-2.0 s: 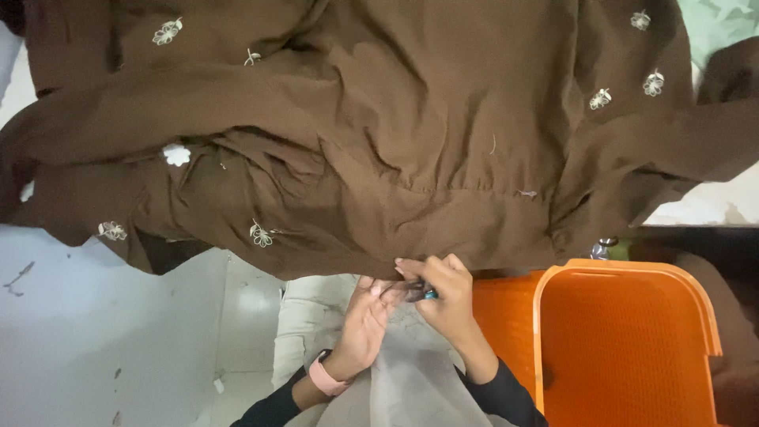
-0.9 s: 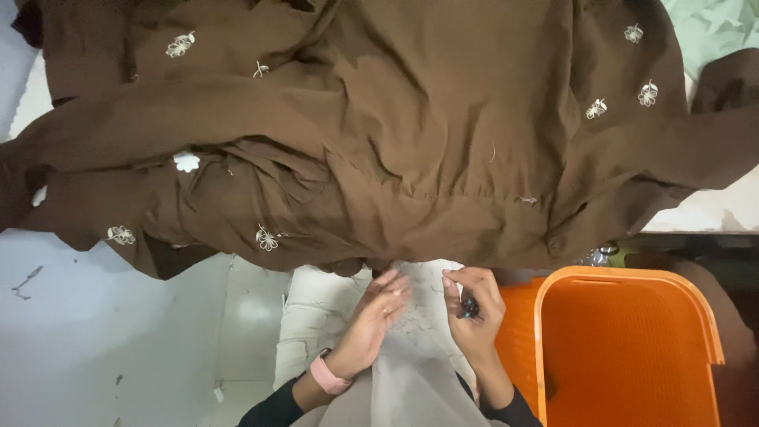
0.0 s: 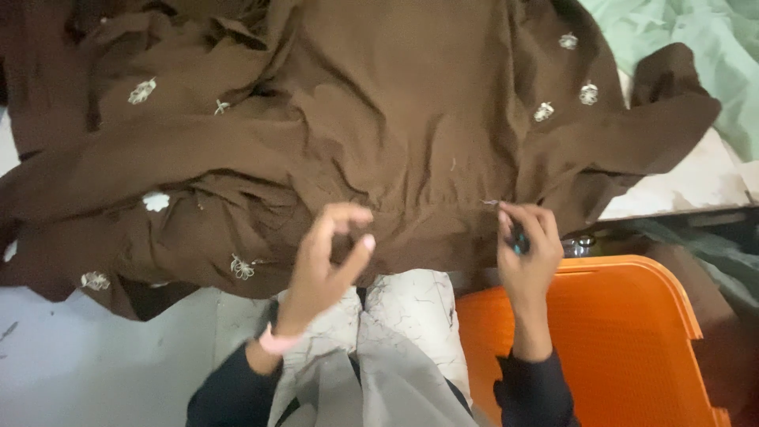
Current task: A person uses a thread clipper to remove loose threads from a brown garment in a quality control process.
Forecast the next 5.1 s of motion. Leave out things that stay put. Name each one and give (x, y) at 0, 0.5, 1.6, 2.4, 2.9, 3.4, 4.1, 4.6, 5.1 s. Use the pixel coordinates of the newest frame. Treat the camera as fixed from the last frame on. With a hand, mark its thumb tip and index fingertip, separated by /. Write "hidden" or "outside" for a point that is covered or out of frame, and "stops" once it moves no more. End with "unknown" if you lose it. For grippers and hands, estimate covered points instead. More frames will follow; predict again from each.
brown garment with embroidered flowers: (356, 160) (356, 160) (333, 160) (339, 155) (340, 156) (340, 156) (351, 173) (349, 164) (302, 161)
black and teal thread clipper: (519, 240) (514, 312) (606, 163) (520, 154) (548, 155) (535, 241) (596, 314) (485, 287) (330, 250)
left hand: (370, 239)/(368, 214) (344, 193)/(332, 156) (262, 200)/(252, 157) (487, 198)/(469, 118) (495, 178)/(469, 104) (442, 265)/(449, 233) (479, 336)/(484, 341) (422, 341)/(436, 341) (250, 218)/(237, 178)
right hand: (502, 216)/(502, 207) (498, 310)/(481, 290) (597, 168)/(597, 155) (488, 147)/(496, 140) (519, 144)/(522, 144) (499, 228)/(507, 220) (572, 296)/(573, 282) (600, 222)/(612, 223) (316, 256)/(283, 196)

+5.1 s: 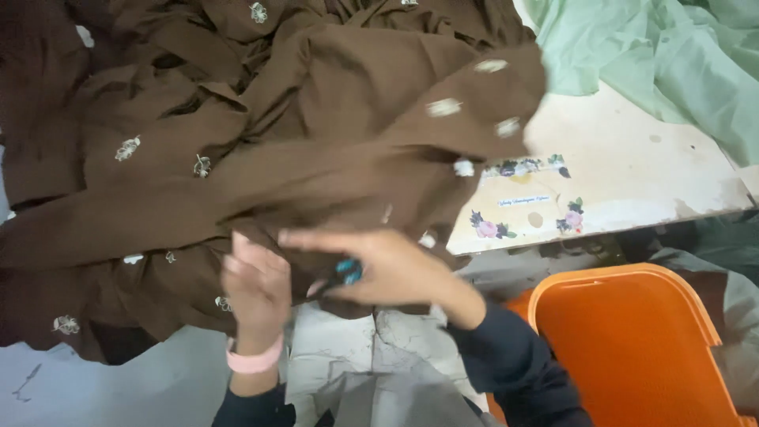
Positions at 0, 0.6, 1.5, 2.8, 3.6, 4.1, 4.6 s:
brown garment with embroidered flowers: (308, 190) (302, 200) (319, 188) (317, 189) (299, 196) (280, 201) (287, 201)
black and teal thread clipper: (340, 275) (467, 215) (508, 172) (471, 226) (608, 215) (613, 192) (436, 266)
left hand: (262, 248)/(249, 210) (161, 175)/(155, 138) (93, 106)/(132, 125) (186, 378)/(172, 375) (228, 146)/(203, 143) (289, 231)/(268, 191) (296, 270)/(307, 263)
right hand: (326, 281)/(293, 227) (458, 222)/(443, 198) (470, 179)/(472, 157) (436, 229)/(436, 198) (577, 209)/(595, 194) (594, 192)/(617, 169) (415, 272)/(424, 243)

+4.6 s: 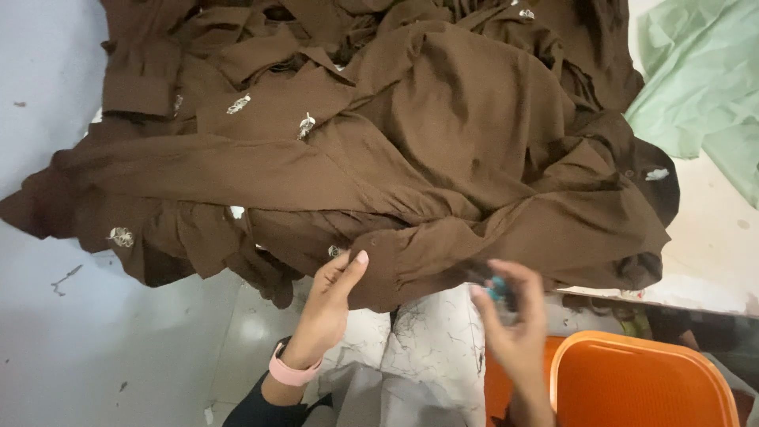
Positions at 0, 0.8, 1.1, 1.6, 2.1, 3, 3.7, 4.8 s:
black and teal thread clipper: (499, 291) (427, 286) (428, 278) (465, 296) (476, 301) (472, 334) (446, 334) (454, 331)
left hand: (365, 253)/(372, 249) (369, 279)/(394, 255) (370, 281)/(391, 256) (376, 277)/(389, 262) (385, 301)/(387, 306) (402, 334)/(409, 328) (400, 340)/(398, 338) (264, 332)/(259, 309)
right hand: (475, 290)/(493, 264) (416, 279)/(420, 271) (416, 278)/(422, 267) (437, 288)/(447, 265) (455, 290)/(460, 280) (453, 326)/(457, 322) (415, 333)/(422, 294) (424, 334)/(435, 338)

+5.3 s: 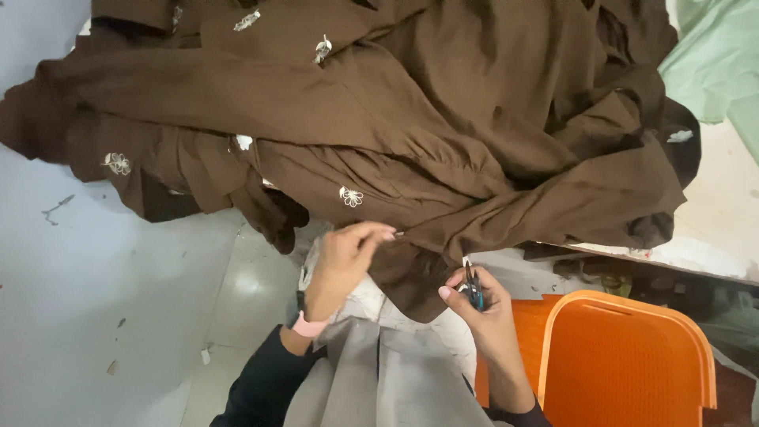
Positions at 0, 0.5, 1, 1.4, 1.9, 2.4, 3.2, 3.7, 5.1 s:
brown garment with embroidered flowers: (385, 130) (392, 128) (395, 125) (398, 129) (396, 121) (394, 121) (399, 113) (399, 122) (404, 121)
black and teal thread clipper: (473, 287) (471, 284) (532, 294) (536, 257) (499, 227) (510, 242) (464, 320) (463, 260) (438, 299)
left hand: (385, 234)/(393, 232) (291, 251)/(283, 236) (403, 232)/(434, 222) (385, 191)/(433, 189) (388, 244)/(394, 182) (377, 211)/(389, 176) (405, 198)/(412, 183) (403, 207)/(409, 172) (381, 256)/(458, 252)
right hand: (443, 289)/(450, 291) (440, 286)/(450, 286) (503, 285)/(502, 281) (506, 241)/(518, 227) (476, 231)/(480, 226) (480, 226)/(488, 222) (453, 289)/(442, 296) (447, 259)/(456, 246) (461, 276)/(456, 255)

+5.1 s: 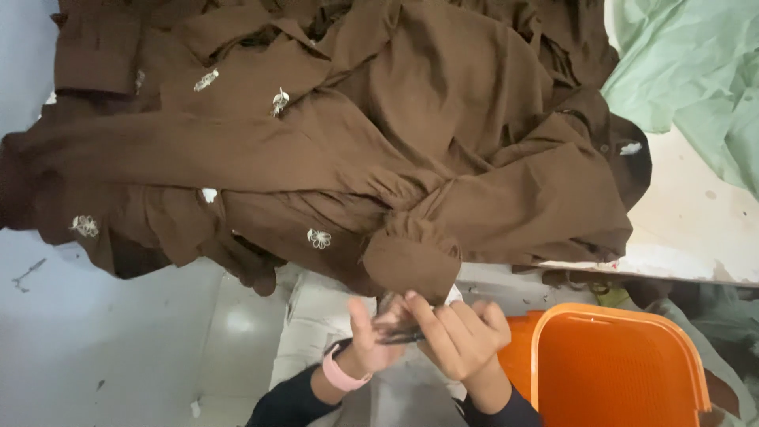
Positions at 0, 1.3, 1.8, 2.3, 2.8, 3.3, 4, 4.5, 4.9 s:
black and teal thread clipper: (401, 338) (469, 319) (462, 323) (455, 293) (446, 292) (449, 289) (442, 285) (439, 289) (451, 325)
left hand: (348, 296)/(423, 285) (406, 295)/(411, 310) (410, 284)/(422, 296) (384, 277)/(410, 283) (393, 287)/(430, 259) (391, 286)/(427, 258) (420, 296)/(434, 264) (417, 299)/(432, 268) (406, 317)/(431, 288)
right hand: (420, 313)/(416, 291) (445, 289)/(441, 281) (432, 306)/(424, 309) (442, 301)/(456, 284) (440, 295)/(445, 280) (448, 289)/(449, 281) (437, 286)/(441, 277) (439, 289)/(439, 284) (442, 285)/(420, 289)

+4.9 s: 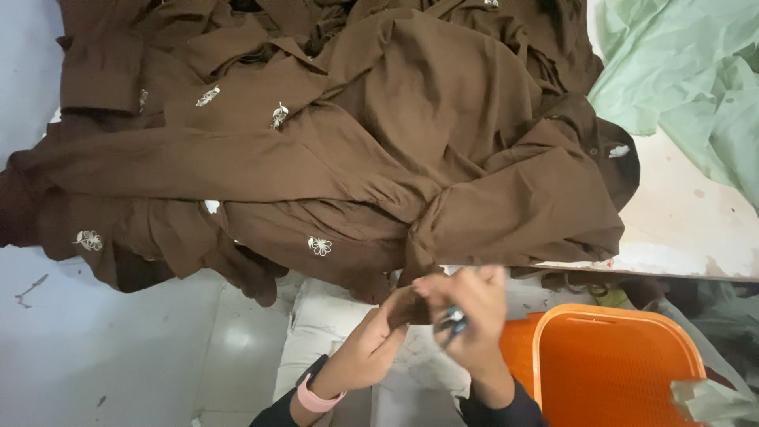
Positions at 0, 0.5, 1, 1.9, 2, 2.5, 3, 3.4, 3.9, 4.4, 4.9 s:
black and teal thread clipper: (451, 324) (482, 295) (469, 302) (443, 275) (439, 275) (426, 284) (417, 278) (390, 287) (431, 285) (432, 302) (434, 301)
left hand: (406, 318)/(431, 289) (416, 295)/(423, 282) (398, 296)/(415, 287) (384, 295)/(410, 242) (386, 298)/(415, 247) (391, 305)/(414, 249) (344, 303)/(323, 246) (331, 308)/(296, 256) (371, 286)/(323, 231) (384, 294)/(376, 288) (379, 318)/(373, 324)
right hand: (441, 285)/(419, 289) (466, 263)/(457, 268) (440, 281)/(430, 295) (421, 284)/(443, 274) (416, 279)/(445, 276) (401, 288)/(426, 264) (383, 284)/(397, 295) (359, 295)/(369, 299) (405, 275)/(402, 279) (415, 276)/(403, 285) (392, 297)/(392, 281)

